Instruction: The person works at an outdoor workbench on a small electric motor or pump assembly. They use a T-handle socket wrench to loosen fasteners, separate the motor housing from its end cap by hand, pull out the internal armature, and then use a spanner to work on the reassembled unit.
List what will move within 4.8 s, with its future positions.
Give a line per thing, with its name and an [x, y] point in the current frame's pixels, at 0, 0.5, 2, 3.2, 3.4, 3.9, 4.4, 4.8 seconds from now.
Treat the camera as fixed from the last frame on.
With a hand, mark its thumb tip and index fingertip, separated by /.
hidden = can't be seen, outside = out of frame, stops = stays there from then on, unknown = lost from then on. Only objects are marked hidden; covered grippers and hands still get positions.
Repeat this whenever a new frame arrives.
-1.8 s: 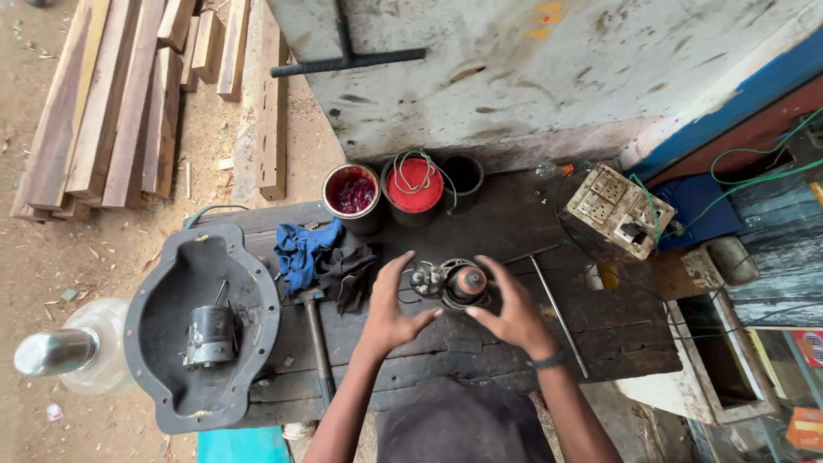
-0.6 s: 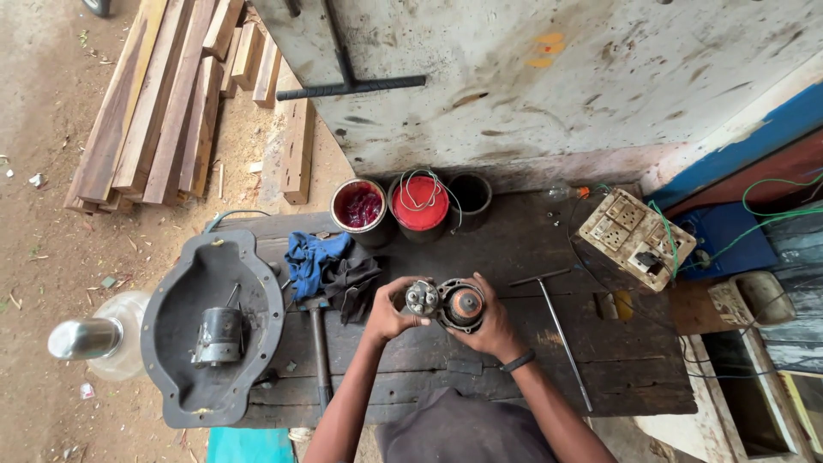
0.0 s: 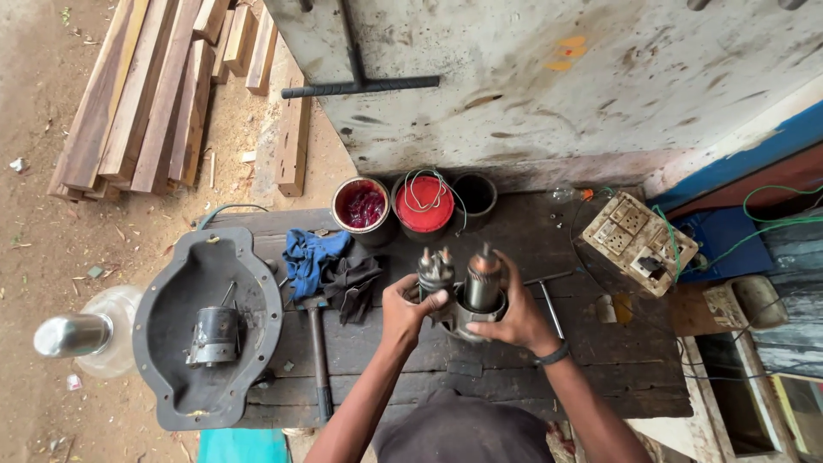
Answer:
starter motor assembly with exposed armature: [464, 295] [473, 318] [462, 318] stops
wooden tool drawer: hidden hidden hidden hidden hidden hidden [416, 421] [426, 446]
left hand: [447, 298]/[439, 280] [443, 317]/[451, 324] [409, 299]/[411, 303] [413, 422]/[403, 408] [420, 441]/[412, 425] outside/[423, 449] outside outside
right hand: [472, 326]/[498, 250] [487, 319]/[493, 267] [537, 306]/[533, 295] [511, 376]/[514, 360] [503, 421]/[506, 407] [526, 457]/[528, 449] outside outside

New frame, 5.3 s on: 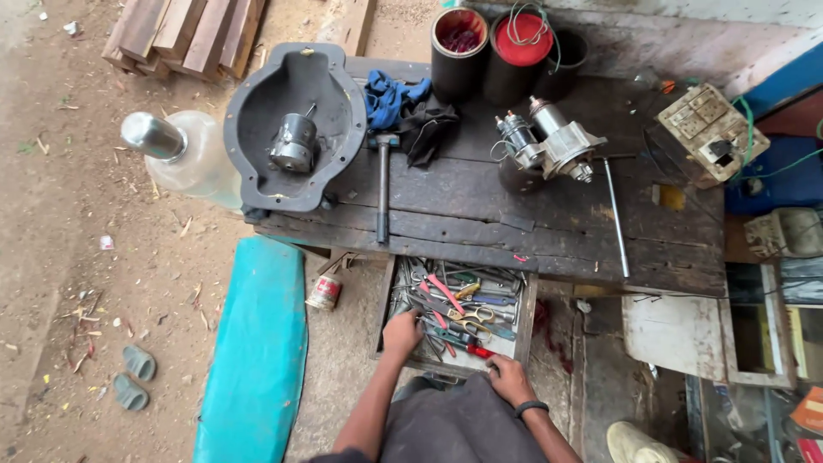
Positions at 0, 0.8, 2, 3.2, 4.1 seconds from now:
starter motor assembly with exposed armature: [548, 143] [548, 143] [573, 150] stops
silver offset ring spanner: hidden [478, 306] [527, 215] [527, 206] [522, 216]
left hand: [419, 324]/[420, 317] [461, 336]/[450, 330] [556, 146]/[550, 136] [557, 146]/[545, 146] [558, 146]/[545, 145]
right hand: [491, 367]/[488, 359] [496, 312]/[478, 307] [527, 213]/[525, 204] [537, 206]/[519, 214] [533, 212]/[516, 221]

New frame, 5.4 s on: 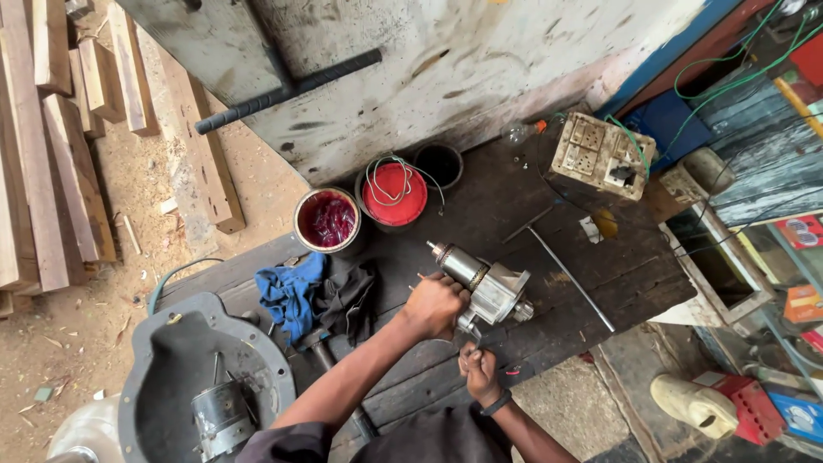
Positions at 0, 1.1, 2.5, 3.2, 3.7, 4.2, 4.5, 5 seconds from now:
starter motor assembly with exposed armature: [482, 289] [469, 289] [476, 274] stops
silver offset ring spanner: [473, 342] [489, 380] [491, 372] [485, 367] [488, 355] [493, 330] [497, 337] [499, 384]
left hand: [451, 323]/[457, 304] [455, 315]/[455, 300] [464, 312]/[462, 297] [462, 309]/[463, 298] [461, 309]/[459, 303] [457, 312]/[458, 302] [458, 314]/[459, 302] [463, 318]/[462, 302]
right hand: [478, 353]/[469, 366] [484, 376]/[476, 366] [470, 387]/[480, 349] [468, 385]/[479, 356] [474, 394]/[491, 358] [488, 335]/[504, 323] [495, 345]/[501, 329] [508, 373]/[499, 392]

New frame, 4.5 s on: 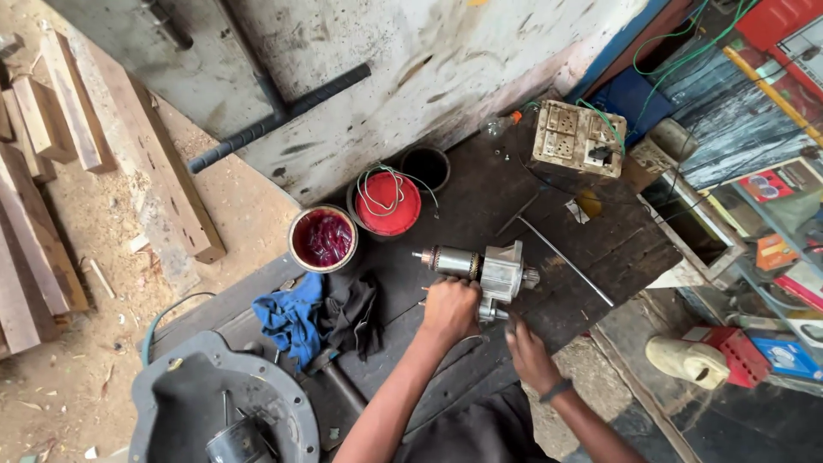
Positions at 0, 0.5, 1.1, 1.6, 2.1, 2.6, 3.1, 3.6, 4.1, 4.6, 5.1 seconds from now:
silver offset ring spanner: [509, 325] [522, 372] [509, 373] [516, 334] [531, 312] [525, 307] [513, 309] [520, 305] stops
right hand: [509, 333]/[512, 317] [529, 360]/[524, 380] [512, 360]/[515, 387] [522, 330]/[518, 344] [501, 314]/[496, 311] [495, 317]/[494, 310] [491, 315]/[494, 312] stops

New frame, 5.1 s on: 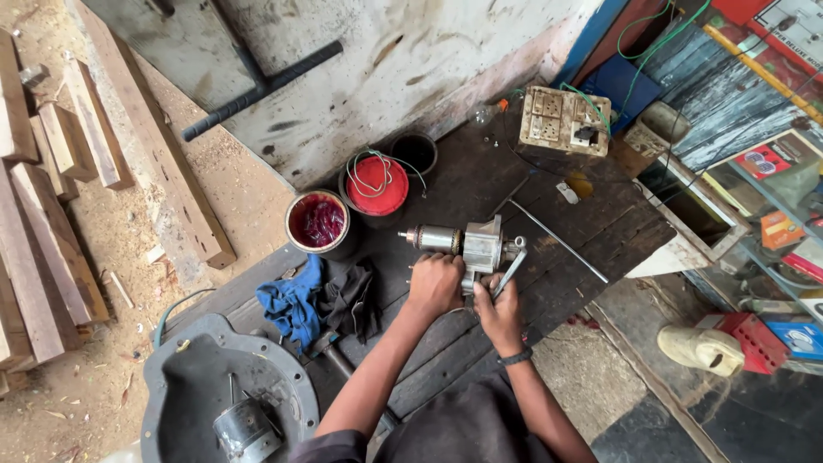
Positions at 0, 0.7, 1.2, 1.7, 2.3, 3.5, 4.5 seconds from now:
starter motor assembly with exposed armature: [464, 251] [464, 251] [466, 249] [469, 248] [469, 249] [471, 248] [467, 289]
silver offset ring spanner: [508, 274] [491, 283] [492, 287] [498, 378] [431, 387] [583, 288] [535, 274]
left hand: [465, 287]/[456, 271] [465, 289]/[456, 272] [464, 289]/[456, 273] [460, 284]/[457, 271] [465, 295]/[457, 271] [463, 285]/[459, 271] [480, 292]/[470, 282]
right hand: [477, 288]/[490, 286] [473, 291]/[481, 279] [477, 293]/[481, 283] [474, 344]/[475, 339] [442, 383]/[441, 377] [543, 296]/[559, 268] [514, 255]/[505, 271]

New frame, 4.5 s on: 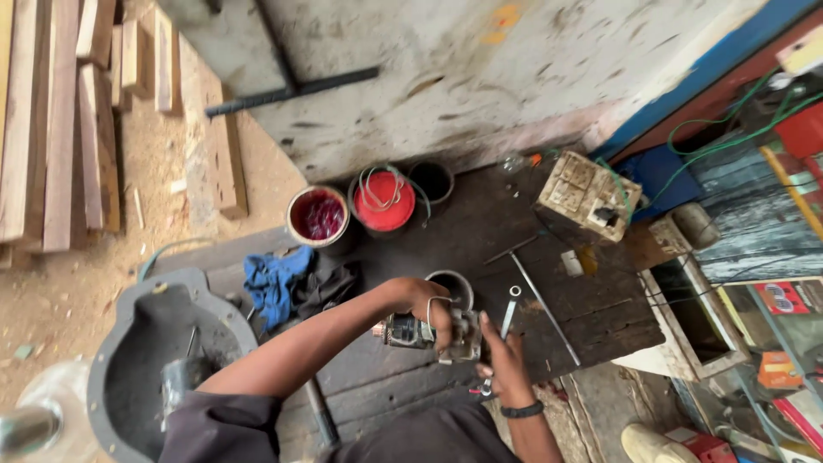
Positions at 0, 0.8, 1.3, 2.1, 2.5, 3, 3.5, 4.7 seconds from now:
starter motor assembly with exposed armature: [431, 333] [439, 297] [440, 296] [447, 303] [444, 303] [443, 304] [440, 307] [449, 288]
silver offset ring spanner: [502, 337] [496, 324] [497, 308] [516, 287] [513, 287] [487, 272] [470, 257] [468, 295]
left hand: [439, 340]/[435, 327] [460, 271]/[450, 269] [448, 228]/[442, 240] [438, 243]/[432, 259] stops
right hand: [485, 312]/[474, 324] [490, 297]/[472, 307] [491, 289]/[481, 304] [520, 310]/[514, 289] [523, 301]/[513, 286] [506, 275]/[505, 282] [482, 251]/[486, 251] [473, 333]/[473, 313]

